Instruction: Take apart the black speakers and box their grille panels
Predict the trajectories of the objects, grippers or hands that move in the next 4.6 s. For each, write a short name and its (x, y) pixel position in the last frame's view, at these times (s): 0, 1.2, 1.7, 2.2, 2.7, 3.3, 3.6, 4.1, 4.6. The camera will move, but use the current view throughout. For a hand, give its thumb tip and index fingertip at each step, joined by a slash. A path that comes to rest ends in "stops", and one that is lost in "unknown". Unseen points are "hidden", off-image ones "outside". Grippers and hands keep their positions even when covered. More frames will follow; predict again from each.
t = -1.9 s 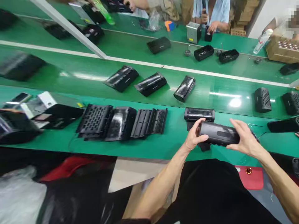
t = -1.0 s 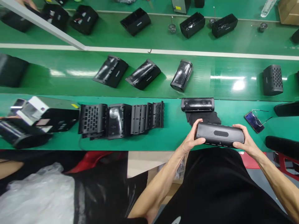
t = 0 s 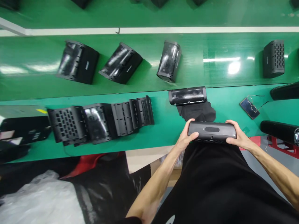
black speaker with grille: (212, 131) (228, 61) (242, 62) stops
black perforated grille panel: (146, 111) (146, 111) (144, 114) (158, 124) (190, 128) (202, 130) (202, 132) (204, 131) (206, 130)
black mesh cloth sheet: hidden (202, 117) (201, 117) (200, 117) (218, 115) (205, 128) (204, 130) (205, 129) (207, 128)
left hand: (198, 134)/(194, 120) (148, 120)/(151, 127) (149, 124)/(149, 129) (157, 137)/(154, 130) (181, 127)/(183, 123) (189, 126)/(190, 123) (191, 131)/(190, 124) (190, 129)/(190, 122) (194, 135)/(193, 120)
right hand: (225, 140)/(226, 123) (244, 69)/(238, 73) (205, 123)/(206, 124) (208, 121)/(208, 123) (219, 119)/(220, 122) (216, 124)/(220, 119) (215, 122)/(222, 124) (218, 121)/(222, 123) (221, 121)/(222, 120)

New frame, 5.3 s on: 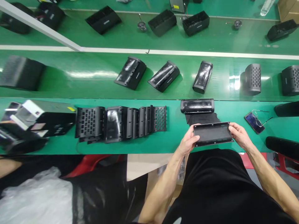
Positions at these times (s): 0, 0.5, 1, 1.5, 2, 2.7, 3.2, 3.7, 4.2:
black speaker body: (203, 77) (203, 77) (215, 82) (231, 87) (214, 121) (216, 125) (208, 115) (216, 122) (224, 112)
black perforated grille panel: (212, 134) (203, 134) (178, 123) (191, 121) (201, 132) (204, 137) hidden hidden hidden
black mesh cloth sheet: (213, 134) (204, 134) (179, 123) (191, 121) hidden hidden hidden hidden hidden
left hand: (201, 136)/(201, 125) (196, 116)/(209, 127) (166, 118)/(190, 116) (174, 120)/(198, 110) (196, 131)/(206, 117) (199, 130)/(207, 119) (199, 124)/(199, 111) (192, 133)/(190, 97) (193, 125)/(204, 114)
right hand: (228, 127)/(227, 128) (212, 114)/(214, 115) unknown

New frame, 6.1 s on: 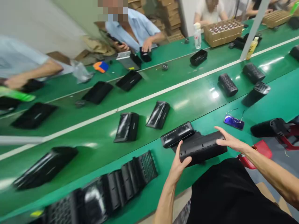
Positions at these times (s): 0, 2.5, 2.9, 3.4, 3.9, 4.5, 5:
black speaker body: (203, 148) (206, 94) stops
black perforated grille panel: (148, 166) (152, 164) (175, 171) (190, 163) (193, 153) (198, 159) (201, 158)
black mesh cloth sheet: hidden (206, 154) (190, 174) (195, 159) (196, 169) (197, 161) (201, 159)
left hand: (187, 155)/(182, 141) (151, 175)/(153, 181) (159, 187)/(161, 183) (179, 166)/(181, 162) (183, 160)/(187, 156) (190, 162)/(188, 157) (193, 161)/(190, 154)
right hand: (215, 142)/(213, 129) (208, 154)/(214, 154) (190, 171)/(198, 171) (195, 157)/(202, 155) (192, 166)/(195, 167) (201, 153)/(205, 150) (207, 152)/(208, 148)

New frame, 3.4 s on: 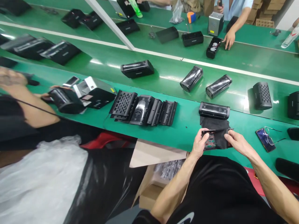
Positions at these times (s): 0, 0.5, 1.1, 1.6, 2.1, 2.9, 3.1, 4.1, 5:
black perforated grille panel: (214, 138) (224, 133) (221, 140) (225, 141) (228, 141) (229, 142) (228, 142) (231, 139) (231, 131)
black mesh cloth sheet: (221, 139) (220, 146) (220, 142) (222, 143) (224, 143) (225, 143) (224, 144) (227, 142) (227, 136)
left hand: (209, 133)/(207, 131) (213, 131)/(213, 132) (215, 137)/(214, 132) (217, 139)/(216, 132) (215, 139)/(214, 131) (219, 140)/(216, 130) (220, 141)/(218, 131) (216, 135)/(216, 131) (213, 127)/(217, 127)
right hand: (223, 137)/(228, 140) (225, 141)/(222, 144) (227, 138)/(230, 139) (230, 141)/(232, 140) (235, 137)/(238, 138) (235, 143)/(238, 137) (230, 145)/(238, 133) (241, 135)/(239, 141) (242, 129)/(240, 134)

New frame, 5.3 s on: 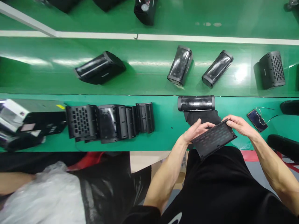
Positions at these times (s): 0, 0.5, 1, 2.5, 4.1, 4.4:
black speaker body: (218, 68) (218, 68) (218, 67) (207, 135) (216, 138) (221, 138)
black perforated grille panel: (214, 139) (198, 130) (183, 121) hidden hidden hidden
black mesh cloth sheet: (214, 139) (198, 130) (183, 121) hidden hidden hidden
right hand: (226, 124)/(223, 124) (226, 91)/(228, 91) (220, 63)/(220, 69) (212, 142)/(224, 107) (234, 143)/(236, 121) (236, 147)/(240, 123)

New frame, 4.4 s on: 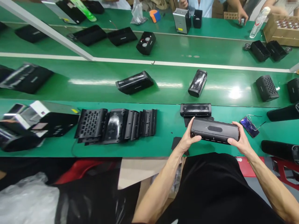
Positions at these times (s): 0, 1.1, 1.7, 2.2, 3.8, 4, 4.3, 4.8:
black speaker body: (215, 131) (214, 134) (216, 127) (218, 146) hidden (240, 91) stops
black mesh cloth sheet: (176, 143) (176, 143) (176, 143) (176, 143) (180, 147) (182, 147) (185, 142) (197, 134)
left hand: (200, 137)/(195, 117) (199, 135)/(196, 122) (203, 132)/(208, 132) (206, 150)/(205, 129) (172, 144)/(169, 146) (176, 146)/(175, 147) (185, 142)/(185, 142) (155, 131)/(151, 130)
right hand: (228, 139)/(232, 123) (225, 141)/(231, 126) (216, 135)/(224, 112) (225, 158)/(227, 132) unknown

